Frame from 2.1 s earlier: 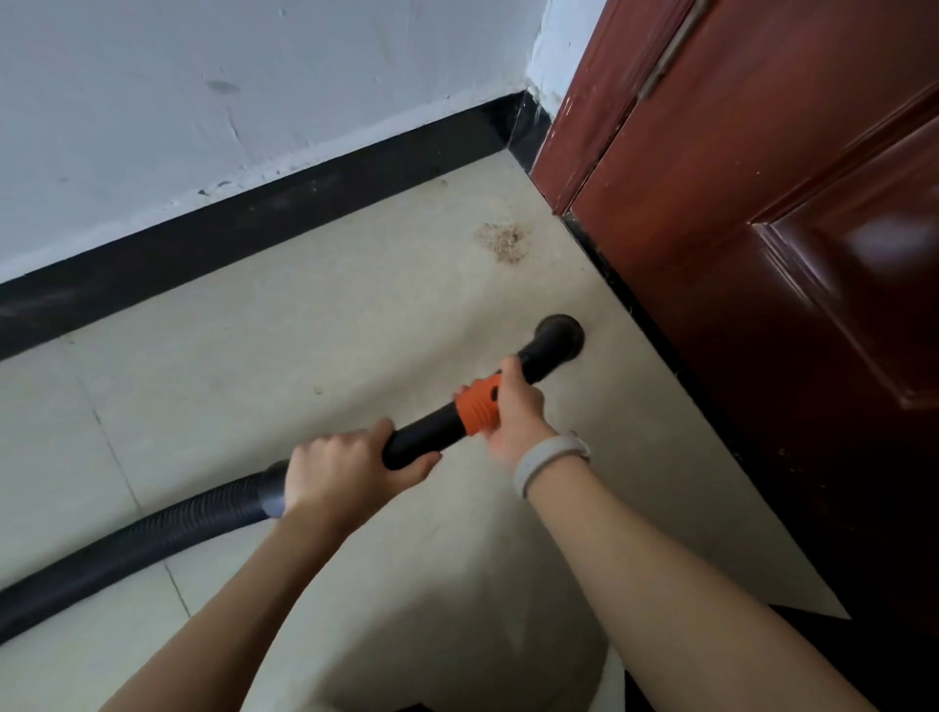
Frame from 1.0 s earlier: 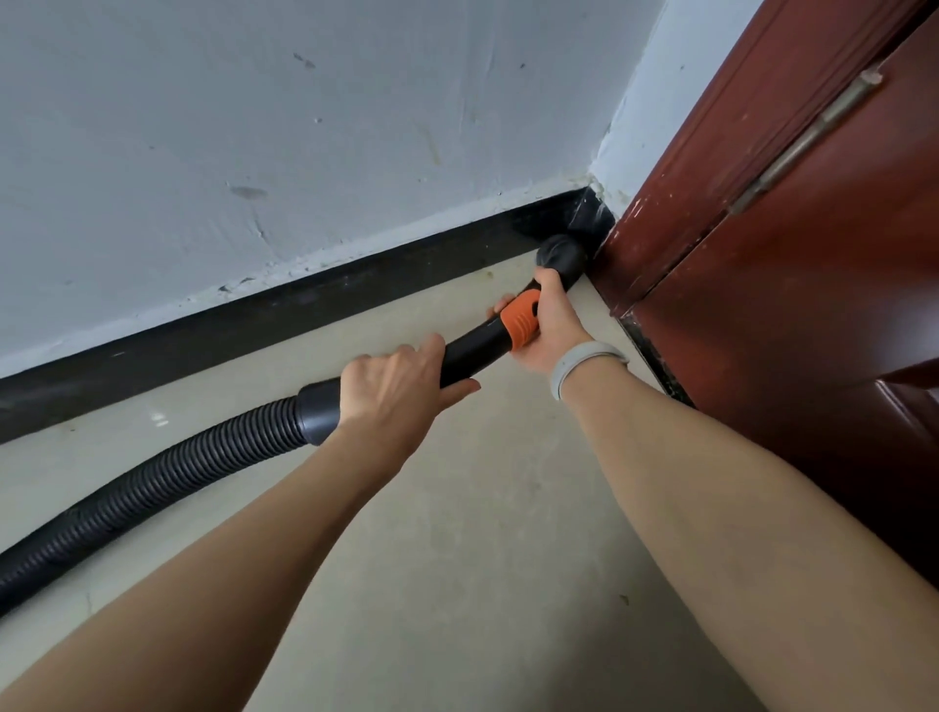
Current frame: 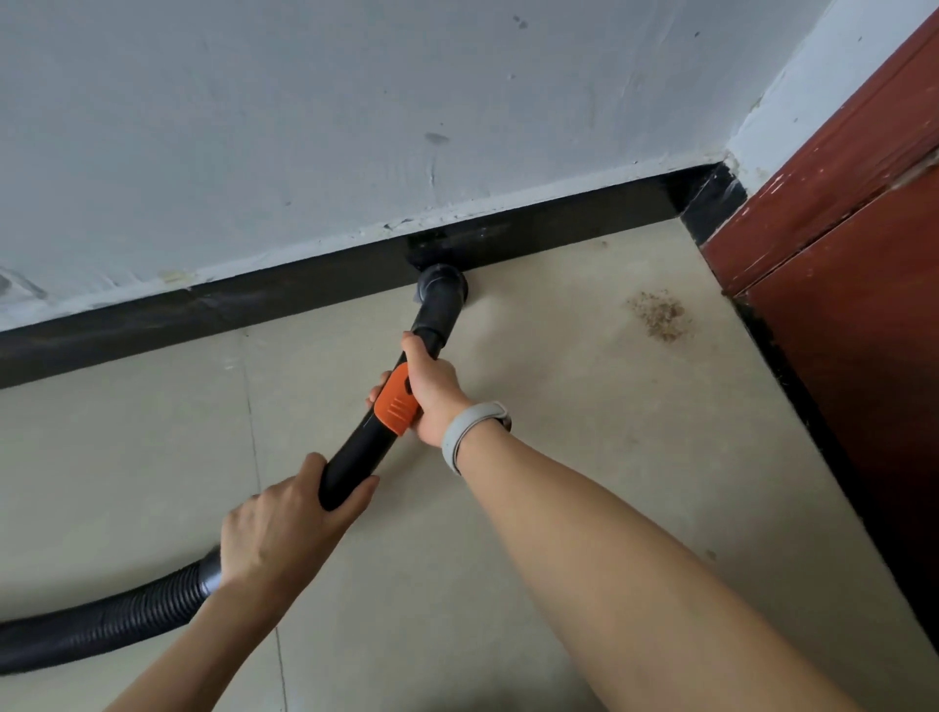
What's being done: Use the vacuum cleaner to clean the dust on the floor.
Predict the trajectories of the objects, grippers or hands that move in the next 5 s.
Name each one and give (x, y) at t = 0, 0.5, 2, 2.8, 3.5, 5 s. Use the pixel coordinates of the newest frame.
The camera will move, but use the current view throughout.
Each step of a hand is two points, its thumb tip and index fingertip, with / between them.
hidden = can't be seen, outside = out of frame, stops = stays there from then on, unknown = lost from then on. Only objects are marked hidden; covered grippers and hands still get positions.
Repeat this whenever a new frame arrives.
black vacuum hose with orange collar and brush nozzle: (357, 455) (331, 551) (605, 480) (586, 461) (568, 482) (511, 522)
left hand: (373, 472)/(318, 486) (345, 572)/(303, 588) (601, 510)/(559, 501) (587, 483)/(546, 489) (566, 502)/(526, 507) (510, 550)/(461, 539)
right hand: (395, 342)/(395, 371) (333, 420)/(342, 449) (659, 372)/(647, 402) (648, 361)/(637, 384) (637, 373)/(628, 392) (604, 421)/(595, 441)

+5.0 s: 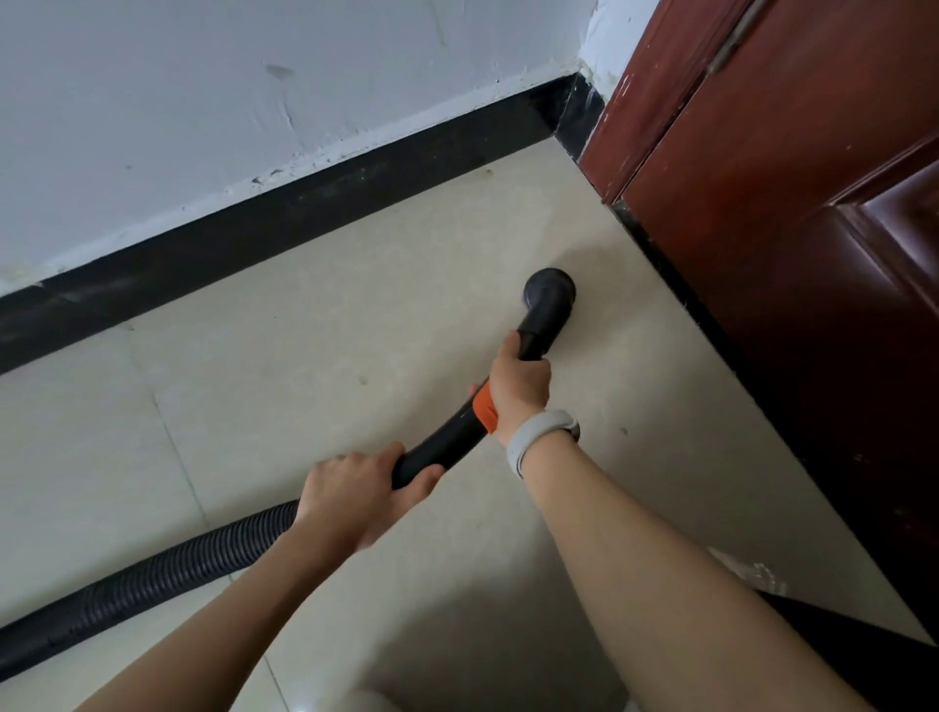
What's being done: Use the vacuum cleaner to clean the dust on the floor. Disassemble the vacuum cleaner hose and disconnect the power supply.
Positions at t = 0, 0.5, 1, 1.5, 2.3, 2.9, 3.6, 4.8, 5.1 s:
black vacuum hose with orange collar and brush nozzle: (445, 443) (460, 423) (467, 297) (293, 430) (286, 546) hidden hidden hidden hidden
left hand: (445, 465)/(401, 470) (452, 447)/(412, 440) (465, 312)/(426, 314) (295, 440)/(256, 464) (284, 563)/(252, 614) unknown
right hand: (511, 334)/(510, 356) (528, 312)/(520, 342) (507, 217)/(505, 240) (319, 316)/(339, 334) (278, 416)/(312, 426) outside unknown

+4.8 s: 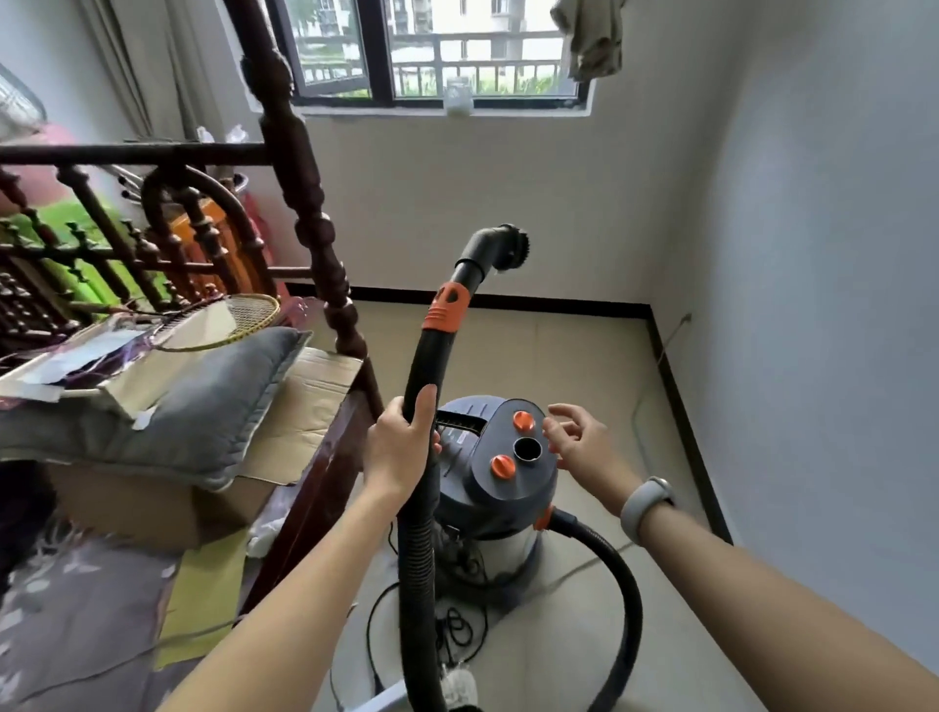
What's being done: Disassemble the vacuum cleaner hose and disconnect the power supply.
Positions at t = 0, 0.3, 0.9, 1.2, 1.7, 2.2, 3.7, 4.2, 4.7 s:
black vacuum hose with orange collar and brush nozzle: (425, 374) (426, 374) (446, 423) (448, 421) (453, 424) (457, 435) (477, 327) (470, 317) (463, 356)
left hand: (426, 381)/(428, 416) (425, 382)/(424, 408) (445, 428)/(440, 452) (447, 425)/(442, 455) (455, 425)/(454, 462) (466, 452)/(462, 446) (485, 345)/(472, 325) (462, 343)/(453, 331) (444, 398)/(433, 392)
right hand: (542, 421)/(544, 413) (502, 435)/(507, 431) (524, 495)/(510, 469) (511, 424)/(521, 417) (532, 414)/(523, 412) (491, 423)/(464, 396) (509, 326)/(502, 308) (505, 310)/(498, 292) (512, 325)/(499, 316)

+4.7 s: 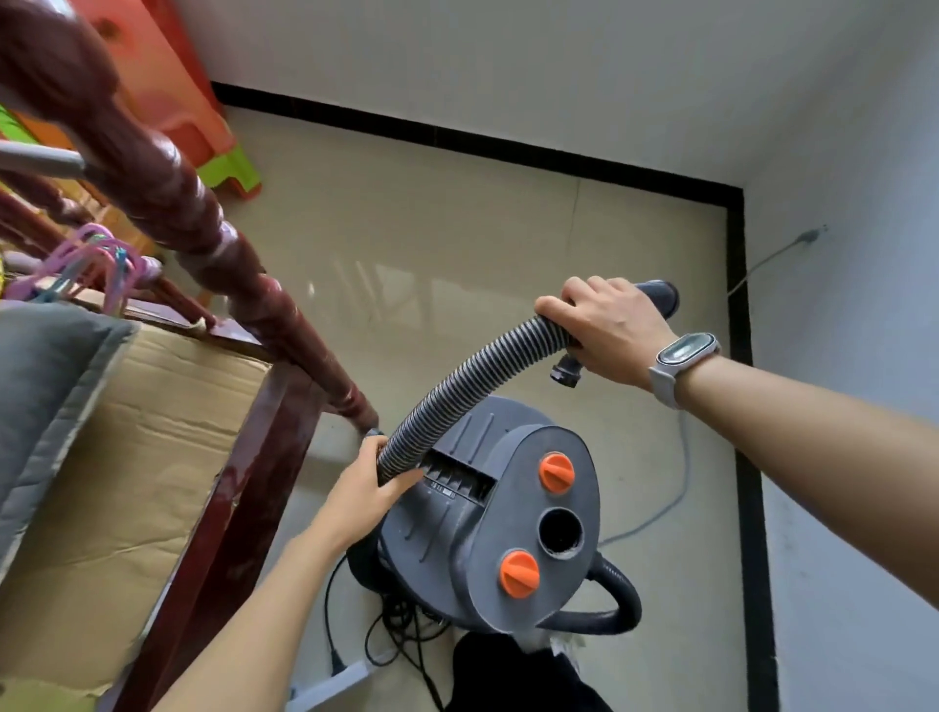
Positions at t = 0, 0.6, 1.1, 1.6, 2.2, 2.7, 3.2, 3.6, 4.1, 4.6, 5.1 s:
black vacuum hose with orange collar and brush nozzle: (467, 385) (443, 420) (418, 432) (412, 457) (426, 441) (483, 336) (528, 387) (566, 387) (558, 402) (549, 413) (507, 378)
left hand: (421, 469)/(403, 443) (404, 427)/(401, 416) (388, 433)/(371, 435) (374, 453)/(369, 446) (381, 440)/(379, 431) (480, 360)/(459, 334) (504, 381)/(514, 358) (569, 383)/(569, 352) (565, 397)/(571, 366) (576, 419)/(577, 382) (592, 469)/(596, 427)
right hand: (575, 335)/(552, 308) (472, 390)/(446, 361) (405, 401)/(404, 385) (398, 418)/(381, 410) (418, 395)/(401, 391) (503, 349)/(499, 319) (567, 398)/(566, 371) (597, 388)/(607, 367) (637, 429)/(646, 401) (634, 458)/(641, 447) (622, 494)/(620, 485)

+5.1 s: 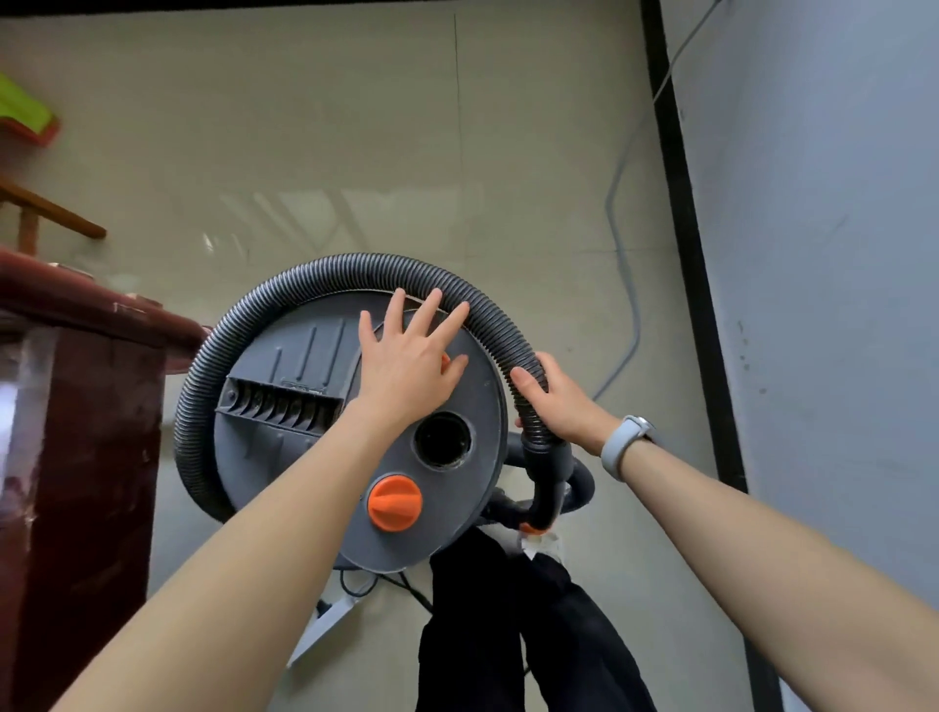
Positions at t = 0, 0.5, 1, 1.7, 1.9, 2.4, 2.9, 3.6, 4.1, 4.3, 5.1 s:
black vacuum hose with orange collar and brush nozzle: (403, 273) (383, 269) (332, 285) (327, 367) (327, 381) (336, 371) (420, 529) stops
black power cord with plug: (367, 583) (367, 583) (367, 583) (367, 583) (367, 583) (367, 583) (367, 583) (367, 583) (367, 583) (367, 583) (335, 615)
white power strip: (323, 628) (323, 628) (323, 628) (323, 628) (323, 628) (323, 628) (323, 628) (323, 628) (323, 628) (316, 629) (311, 667)
left hand: (464, 350)/(461, 296) (464, 321)/(455, 285) (236, 350)/(204, 318) (205, 413)/(199, 394) (209, 410)/(196, 413) (222, 396)/(212, 405) (211, 582)/(154, 558) outside (305, 666)/(298, 643) (312, 645)/(306, 639) (320, 667)/(308, 662)
right hand: (510, 370)/(515, 360) (522, 373)/(525, 350) (369, 283)/(362, 244) (244, 334)/(222, 334) (206, 368)/(205, 356) (225, 368)/(243, 340) (164, 519)/(138, 466) outside (339, 640)/(325, 614) (347, 625)/(341, 611) (315, 642)/(315, 646)

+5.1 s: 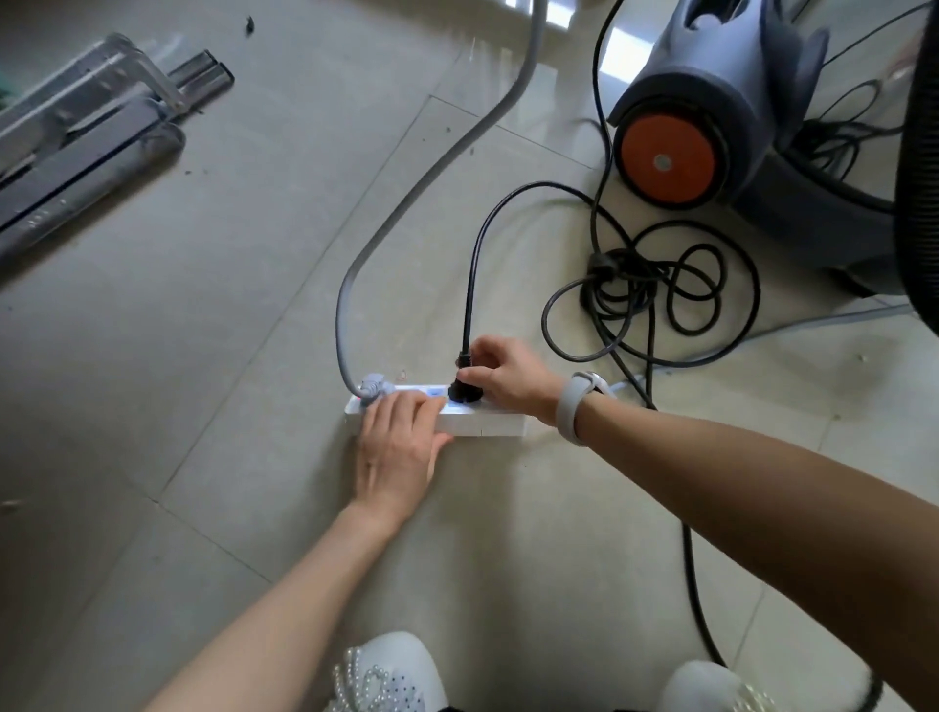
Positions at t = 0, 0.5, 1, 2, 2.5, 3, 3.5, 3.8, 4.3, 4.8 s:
black power cord with plug: (624, 282) (627, 282) (632, 285) (656, 296) hidden hidden hidden hidden hidden hidden
white power strip: (437, 408) (441, 390) (425, 356) (451, 353) (451, 353) (451, 353) (451, 353) hidden hidden hidden
left hand: (446, 425)/(435, 398) (437, 441)/(441, 397) (404, 376)/(418, 368) (553, 390)/(551, 357) (814, 431)/(734, 462) unknown
right hand: (461, 375)/(472, 370) (468, 363)/(475, 369) (540, 359)/(544, 367) (670, 409)/(669, 396) outside unknown

